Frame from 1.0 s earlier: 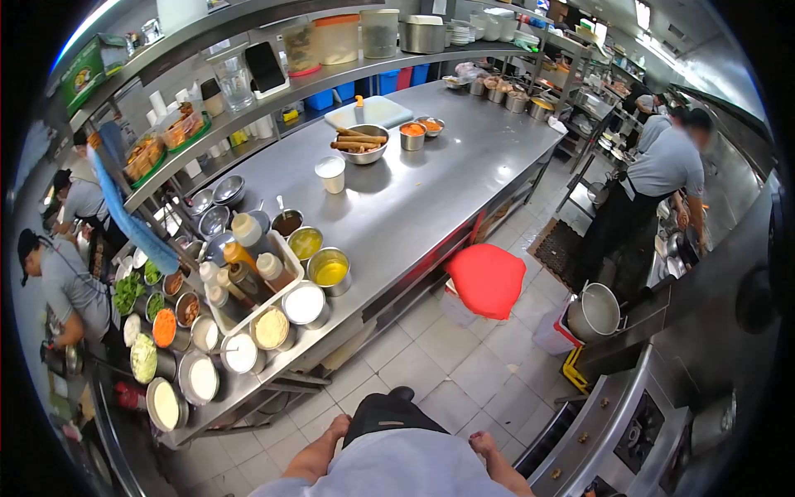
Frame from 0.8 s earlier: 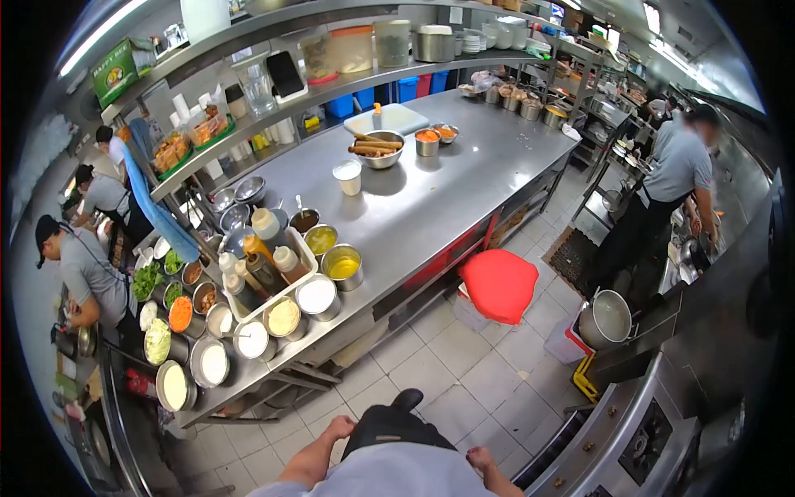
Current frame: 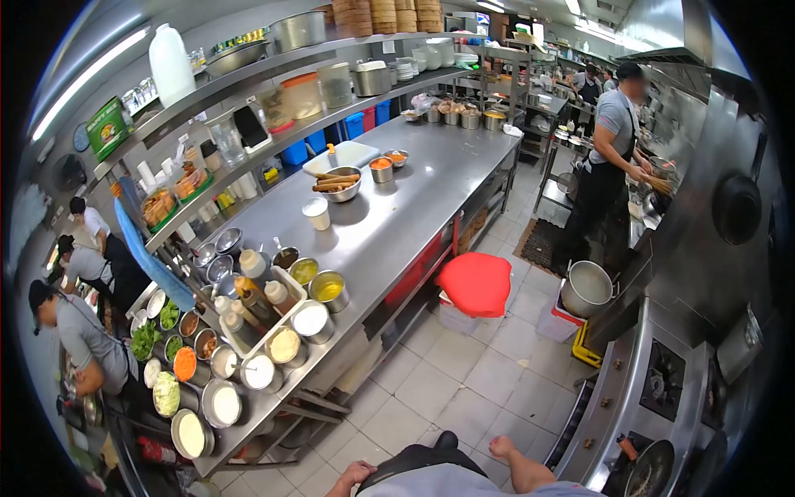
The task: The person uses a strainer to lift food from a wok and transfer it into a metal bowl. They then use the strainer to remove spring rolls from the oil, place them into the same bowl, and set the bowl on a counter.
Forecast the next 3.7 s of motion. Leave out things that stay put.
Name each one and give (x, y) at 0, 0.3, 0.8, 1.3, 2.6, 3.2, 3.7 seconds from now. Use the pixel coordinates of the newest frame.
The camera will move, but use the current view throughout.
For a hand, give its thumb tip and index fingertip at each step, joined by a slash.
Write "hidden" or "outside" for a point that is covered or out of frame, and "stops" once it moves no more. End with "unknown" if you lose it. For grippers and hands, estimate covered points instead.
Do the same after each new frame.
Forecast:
left hand: (376, 466)/(370, 467) (347, 483)/(344, 485) outside outside (352, 470)/(353, 471) (364, 473)/(364, 474) (352, 485)/(349, 484)
right hand: (491, 444)/(491, 446) (451, 454)/(451, 453) (391, 456)/(391, 455) (389, 451)/(387, 447) (464, 423)/(463, 423) (479, 449)/(480, 451) (456, 440)/(456, 441)

